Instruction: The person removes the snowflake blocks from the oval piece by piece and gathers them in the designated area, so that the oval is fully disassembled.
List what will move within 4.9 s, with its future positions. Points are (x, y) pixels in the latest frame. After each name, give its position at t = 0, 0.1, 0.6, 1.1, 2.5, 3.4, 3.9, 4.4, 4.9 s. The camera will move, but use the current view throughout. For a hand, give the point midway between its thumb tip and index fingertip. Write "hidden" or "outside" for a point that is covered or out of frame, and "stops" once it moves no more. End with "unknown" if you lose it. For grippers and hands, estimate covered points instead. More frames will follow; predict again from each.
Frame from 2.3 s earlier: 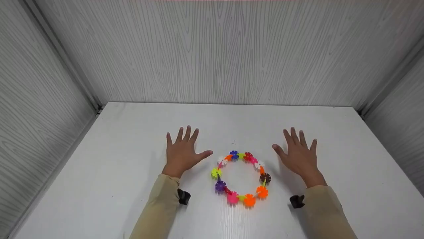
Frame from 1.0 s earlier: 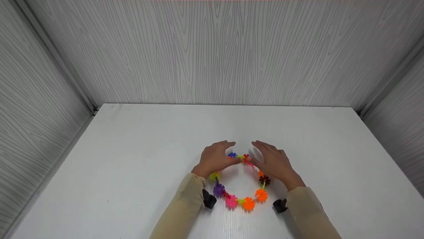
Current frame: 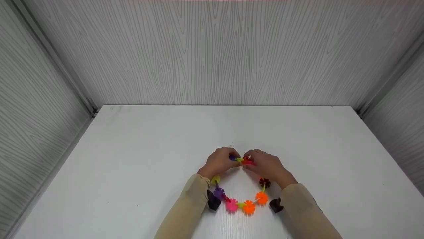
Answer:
left hand: (238, 158) (238, 158) (236, 158) (235, 159) (231, 156) (229, 161) (232, 160) stops
right hand: (241, 160) (242, 159) (240, 159) (240, 161) (249, 160) (249, 163) (248, 164) (245, 161) (241, 163)

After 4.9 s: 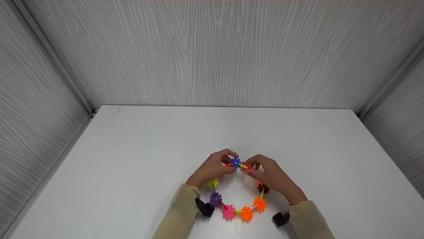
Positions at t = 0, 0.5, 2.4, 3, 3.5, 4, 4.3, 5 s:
ring of colorful snowflake blocks: (238, 190) (239, 191) (240, 189) (226, 183) stops
yellow snowflake block: (243, 167) (244, 168) (253, 168) (267, 161) (270, 158) (271, 159) (271, 161) (271, 163)
blue snowflake block: (236, 163) (237, 164) (234, 159) (227, 158) (228, 162) stops
orange snowflake block: (229, 165) (230, 167) (227, 163) (220, 161) stops
left hand: (235, 160) (236, 163) (232, 160) (226, 157) stops
right hand: (242, 166) (242, 168) (255, 169) (266, 160) (269, 157) (270, 157) stops

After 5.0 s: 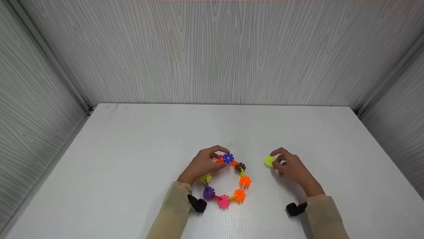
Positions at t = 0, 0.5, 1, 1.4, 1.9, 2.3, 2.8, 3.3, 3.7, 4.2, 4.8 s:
ring of colorful snowflake blocks: (225, 182) (225, 182) (226, 183) (227, 184) (229, 186) (232, 189) (234, 192) (235, 193) (235, 193) (228, 188) (223, 188)
blue snowflake block: (228, 158) (229, 159) (231, 160) (232, 160) (236, 163) (238, 166) (242, 168) (243, 169) (244, 170) (256, 165) (261, 159)
orange snowflake block: (221, 161) (222, 161) (223, 162) (224, 162) (228, 164) (230, 167) (234, 168) (235, 169) (235, 170) (226, 165) (222, 164)
left hand: (226, 156) (227, 157) (227, 157) (228, 158) (230, 161) (232, 163) (234, 166) (234, 168) (233, 169) (223, 163) (221, 162)
right hand: (269, 157) (270, 158) (270, 157) (269, 155) (260, 157) (247, 161) (240, 166) (238, 168) (238, 170) (248, 164) (255, 157)

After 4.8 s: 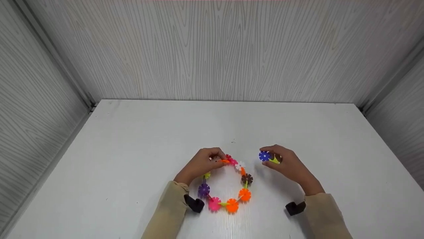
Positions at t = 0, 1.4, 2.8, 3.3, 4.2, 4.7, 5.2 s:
ring of colorful snowflake blocks: (225, 185) (226, 187) (226, 187) (228, 189) (229, 190) (230, 192) (235, 195)
blue snowflake block: (264, 156) (288, 157) stops
orange snowflake block: (225, 161) (228, 164) (229, 167) (230, 168) (236, 172) stops
left hand: (224, 159) (225, 162) (226, 165) (226, 166) (232, 168) (234, 170) (235, 170)
right hand: (258, 154) (284, 154) (278, 151) (258, 156) (237, 171) stops

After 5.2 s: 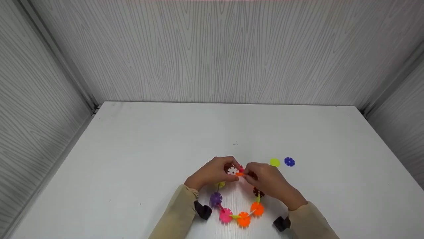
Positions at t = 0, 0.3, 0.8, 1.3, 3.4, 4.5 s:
ring of colorful snowflake blocks: (237, 197) (238, 196) (238, 196) (238, 196) (233, 191) (222, 183)
orange snowflake block: (240, 174) (242, 174) (243, 173) (244, 174) hidden (277, 154)
left hand: (237, 172) (237, 172) (238, 171) (239, 171) (227, 163) (218, 156)

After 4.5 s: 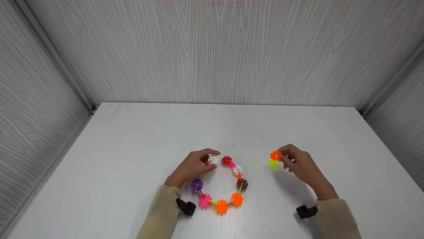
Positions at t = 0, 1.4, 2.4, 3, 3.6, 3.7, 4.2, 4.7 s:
ring of colorful snowflake blocks: (220, 185) (220, 185) (221, 185) (221, 185) (224, 187) (224, 187) (226, 190) (231, 194)
orange snowflake block: (276, 155) (297, 156) (303, 161) stops
left hand: (216, 158) (214, 157) (215, 158) (218, 159) (218, 160) (218, 161) (223, 164) (228, 168)
right hand: (275, 154) (296, 152) (303, 157) (302, 154) (285, 152) (280, 152) (258, 160) (244, 166)

